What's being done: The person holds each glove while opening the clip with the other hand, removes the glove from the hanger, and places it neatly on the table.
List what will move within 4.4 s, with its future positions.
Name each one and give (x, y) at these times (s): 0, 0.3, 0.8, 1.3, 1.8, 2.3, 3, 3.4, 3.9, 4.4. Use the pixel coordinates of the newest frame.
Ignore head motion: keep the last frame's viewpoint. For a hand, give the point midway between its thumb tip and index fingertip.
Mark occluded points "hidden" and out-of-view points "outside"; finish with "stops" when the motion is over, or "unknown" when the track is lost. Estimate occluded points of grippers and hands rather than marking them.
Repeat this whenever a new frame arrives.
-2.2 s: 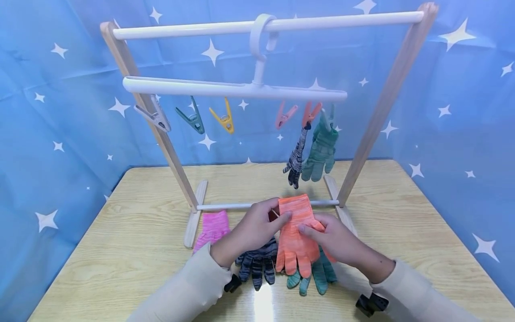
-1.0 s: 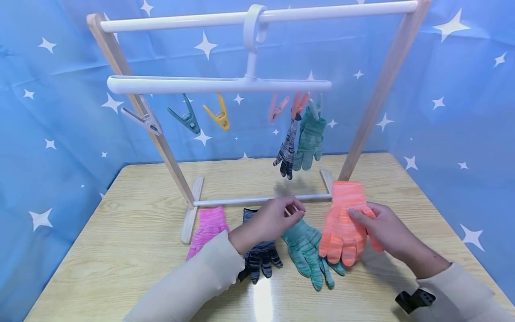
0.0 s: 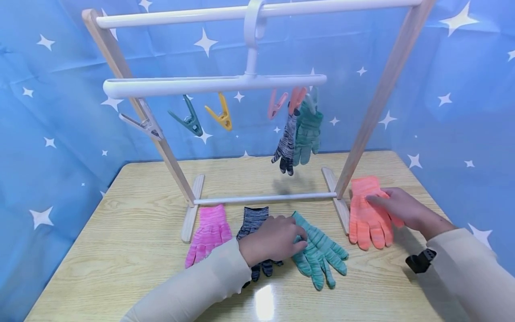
orange knit glove: (369, 213) (369, 204) (367, 193) (367, 183) (362, 178) (363, 192) stops
green knit glove: (317, 250) (317, 247) (315, 240) (315, 238) (314, 237) (310, 237) stops
left hand: (313, 243) (313, 241) (313, 236) (312, 234) (312, 233) (311, 232) (306, 217) (303, 188) (289, 145) (288, 119)
right hand: (379, 204) (368, 191) (369, 184) (372, 181) (371, 183) (380, 182) (379, 175) (358, 179) (333, 174) (318, 156)

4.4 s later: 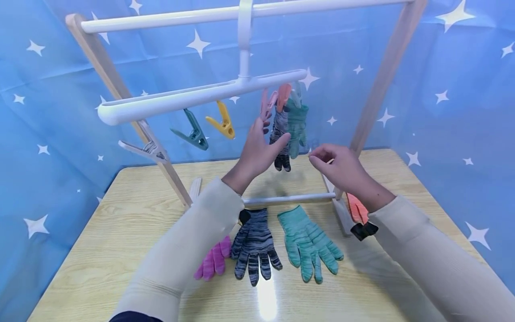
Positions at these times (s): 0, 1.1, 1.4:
black and gray striped glove: (282, 140) (280, 146) (283, 150)
left hand: (284, 122) (286, 128) (290, 133)
right hand: (315, 158) (307, 120) (306, 109)

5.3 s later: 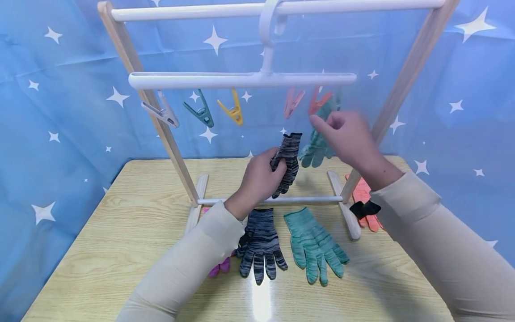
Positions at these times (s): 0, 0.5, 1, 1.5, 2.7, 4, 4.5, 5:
black and gray striped glove: hidden (288, 163) (292, 169) (294, 177) (304, 199) (318, 233) (344, 248) (368, 258)

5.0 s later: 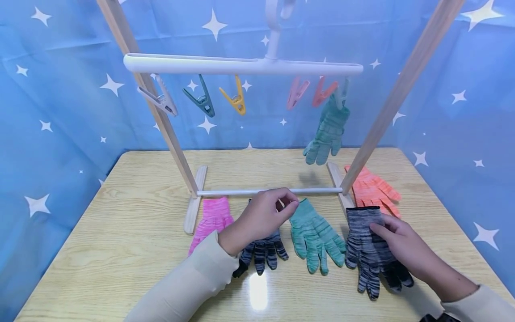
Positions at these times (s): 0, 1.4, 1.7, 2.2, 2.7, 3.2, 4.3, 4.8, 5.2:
black and gray striped glove: (369, 249) (389, 267) (392, 270) stops
green knit glove: (329, 130) (329, 130) (329, 130) (329, 130) (329, 130) (329, 130) (337, 128) (328, 135) (323, 141)
left hand: (305, 206) (303, 204) (303, 204) (304, 207) (305, 208) (304, 207) (314, 148) (315, 136) (314, 128)
right hand: (376, 225) (400, 243) (395, 239) (395, 226) (371, 199) (361, 165) (347, 110) (339, 112) (336, 115)

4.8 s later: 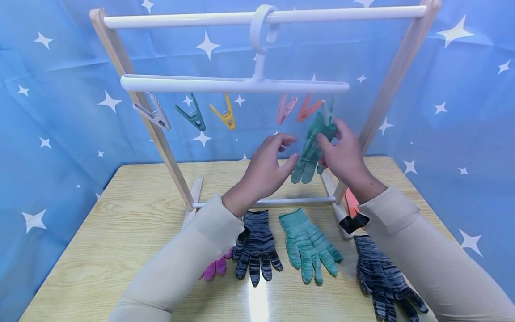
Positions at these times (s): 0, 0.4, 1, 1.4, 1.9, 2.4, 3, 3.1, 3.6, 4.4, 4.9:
green knit glove: (314, 148) (308, 153) (307, 159) (307, 162) (308, 164) (309, 165) (310, 168) (310, 168) (310, 169) (306, 170) (290, 169)
left hand: (304, 148) (303, 140) (314, 135) (314, 137) (314, 138) (314, 139) (316, 141) (316, 142) (316, 144) (312, 148) (298, 148)
right hand: (326, 124) (323, 127) (320, 133) (321, 136) (325, 132) (327, 126) (328, 126) (328, 126) (327, 124) (333, 125) (322, 119)

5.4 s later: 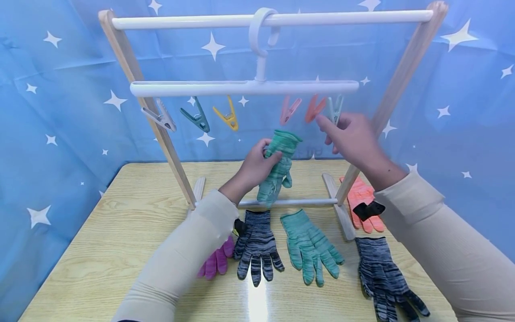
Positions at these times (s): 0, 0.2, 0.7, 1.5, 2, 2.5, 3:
green knit glove: (278, 166) (272, 163) (263, 162) (249, 172) (242, 177) (237, 180) (236, 181)
left hand: (287, 148) (281, 146) (271, 147) (253, 156) (243, 163) (236, 165) (233, 166)
right hand: (325, 126) (326, 127) (325, 133) (309, 168) (310, 175) (311, 178) (311, 183)

